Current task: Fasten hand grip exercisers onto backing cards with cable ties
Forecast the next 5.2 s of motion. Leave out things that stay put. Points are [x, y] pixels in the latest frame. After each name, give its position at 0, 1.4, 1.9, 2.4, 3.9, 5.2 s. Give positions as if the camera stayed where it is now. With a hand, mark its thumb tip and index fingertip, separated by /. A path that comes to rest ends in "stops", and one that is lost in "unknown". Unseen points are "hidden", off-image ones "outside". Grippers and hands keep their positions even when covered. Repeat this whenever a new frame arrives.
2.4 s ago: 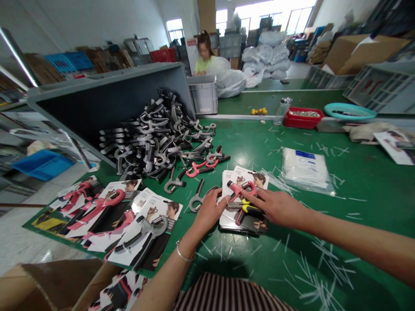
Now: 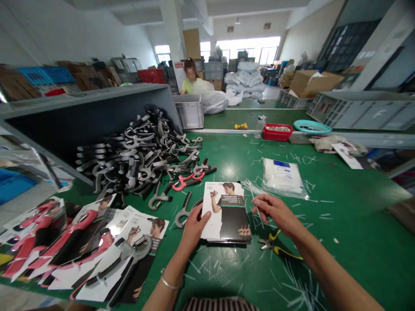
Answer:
printed backing card: [226, 211] [206, 215] [202, 216] [204, 218] [200, 213] [218, 209]
white cable tie: [257, 206] [213, 199] [206, 202] [204, 207] [211, 202] hidden
left hand: [210, 213]/[208, 203] [191, 214]/[191, 206] unknown
right hand: [255, 200]/[254, 205] [219, 194]/[219, 194] [210, 202]/[208, 202] [205, 205]/[203, 207] [213, 201]/[214, 204] [266, 183]/[267, 187]

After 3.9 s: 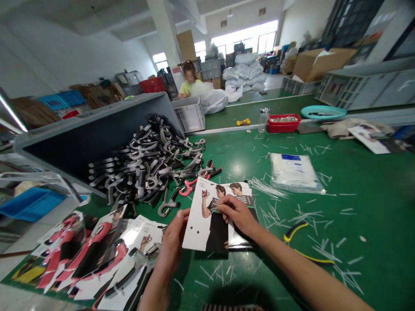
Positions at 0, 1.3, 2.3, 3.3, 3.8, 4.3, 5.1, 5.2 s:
printed backing card: [207, 218] [226, 211] [222, 219] [211, 224] [212, 224] [213, 225] [214, 230] [214, 229]
white cable tie: hidden [274, 183] [243, 197] [205, 195] [203, 203] [204, 208] stops
left hand: [192, 214]/[196, 211] [203, 212]/[201, 210] [198, 212]/[199, 212] [208, 214]/[204, 204] [207, 213]/[204, 204] [203, 230]/[206, 228] [208, 222]/[208, 213] [208, 223]/[208, 215]
right hand: [218, 206]/[219, 208] [274, 181]/[276, 185] [244, 200]/[246, 202] [210, 194]/[213, 195] [209, 197]/[211, 199] [206, 205]/[205, 205] stops

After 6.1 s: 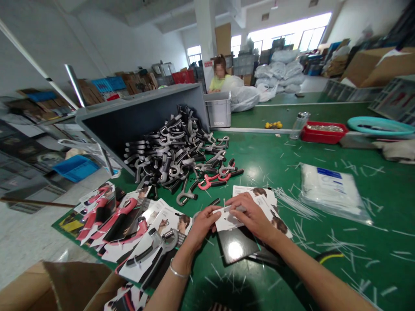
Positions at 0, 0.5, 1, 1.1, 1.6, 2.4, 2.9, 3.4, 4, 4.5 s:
printed backing card: [236, 232] [255, 217] [257, 221] stops
pink and black hand grip exerciser: [227, 176] [227, 174] [269, 165] [267, 178] [258, 221] [258, 215] [258, 215] [258, 214] [255, 208] [254, 210]
white cable tie: [226, 213] [250, 231] [260, 240] [260, 240] hidden hidden hidden hidden hidden hidden
left hand: [222, 214]/[223, 210] [237, 230]/[235, 220] [222, 208]/[223, 199] [236, 204]/[232, 185] [243, 218]/[246, 212] [254, 200]/[256, 200] [255, 203]/[258, 204] [256, 207]/[258, 208] [263, 229]/[266, 232] [245, 233]/[240, 225]
right hand: [234, 211]/[232, 212] [238, 176]/[237, 172] [280, 166]/[280, 175] [286, 181]/[286, 193] [277, 223]/[282, 235] [259, 204]/[257, 209] [258, 210]/[256, 214] [258, 209]/[257, 213] [260, 205]/[256, 202] [260, 231]/[259, 234]

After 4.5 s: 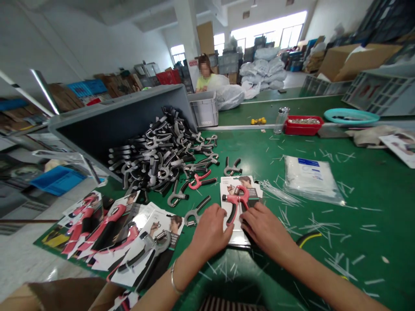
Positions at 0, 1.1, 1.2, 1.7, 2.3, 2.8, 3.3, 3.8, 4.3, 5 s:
yellow-handled cutting pliers: [306, 238] [306, 238] [306, 238] [306, 238] [306, 238] [306, 238] [304, 238] [268, 212] [263, 209] [273, 228]
printed backing card: [239, 211] [239, 211] [239, 211] [239, 211] [239, 211] [247, 209] [239, 209] [244, 207] [245, 207] [262, 261]
pink and black hand grip exerciser: [239, 202] [241, 204] [241, 204] [242, 205] [243, 202] [247, 201] [240, 206] [244, 204] [244, 203] [261, 256]
left hand: [231, 224]/[227, 217] [234, 216]/[236, 216] [234, 217]/[235, 215] [235, 218]/[235, 215] [236, 218]/[236, 227] [232, 217]/[229, 212] [235, 205]/[235, 200] [238, 205]/[235, 196] [238, 206]/[233, 198] [252, 225]/[252, 221]
right hand: [245, 221]/[244, 223] [241, 217]/[239, 218] [242, 217]/[243, 219] [242, 220]/[244, 222] [241, 222]/[244, 227] [260, 216]/[259, 219] [313, 248]/[302, 235] [285, 208]/[261, 197] [274, 210]/[265, 203] [284, 233]/[270, 223]

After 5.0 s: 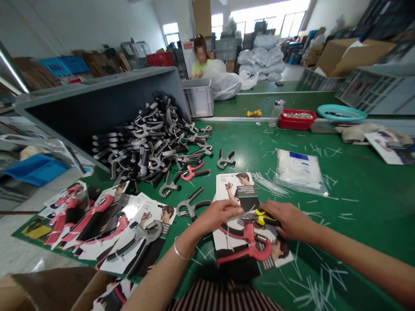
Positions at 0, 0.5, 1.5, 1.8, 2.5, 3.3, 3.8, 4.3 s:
yellow-handled cutting pliers: [263, 218] [264, 193] [240, 231] [233, 252] [237, 236] [219, 244] [289, 248] [292, 245]
printed backing card: [250, 248] [227, 181] [233, 202] [220, 208] [207, 177] [210, 183] hidden hidden
pink and black hand grip exerciser: [250, 244] [227, 177] [235, 205] [221, 213] [211, 177] [211, 185] hidden hidden
left hand: [243, 215]/[243, 211] [214, 174]/[212, 178] [224, 196]/[217, 200] [207, 205]/[206, 209] [196, 186]/[197, 187] [197, 189]/[200, 191] unknown
right hand: [272, 223]/[259, 214] [266, 193]/[259, 172] [261, 226]/[245, 215] [252, 250]/[232, 230] [235, 243]/[232, 217] [224, 246]/[220, 225] [285, 260]/[287, 240] [272, 192]/[270, 192]

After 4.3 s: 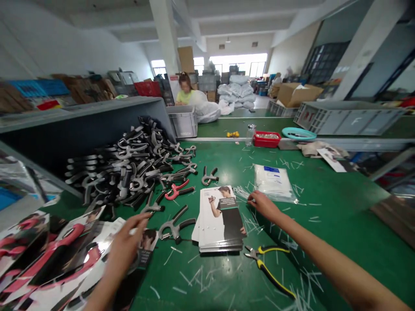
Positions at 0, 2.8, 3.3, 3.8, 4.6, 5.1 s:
printed backing card: [220, 215] [192, 212] stops
white cable tie: [246, 200] [201, 200] [202, 200] [192, 206] [195, 206] [192, 208]
right hand: [251, 203]/[250, 203] [200, 200]/[198, 201] [201, 201]/[197, 201] [195, 207]/[191, 208] [199, 205]/[193, 207] [196, 209]/[191, 210]

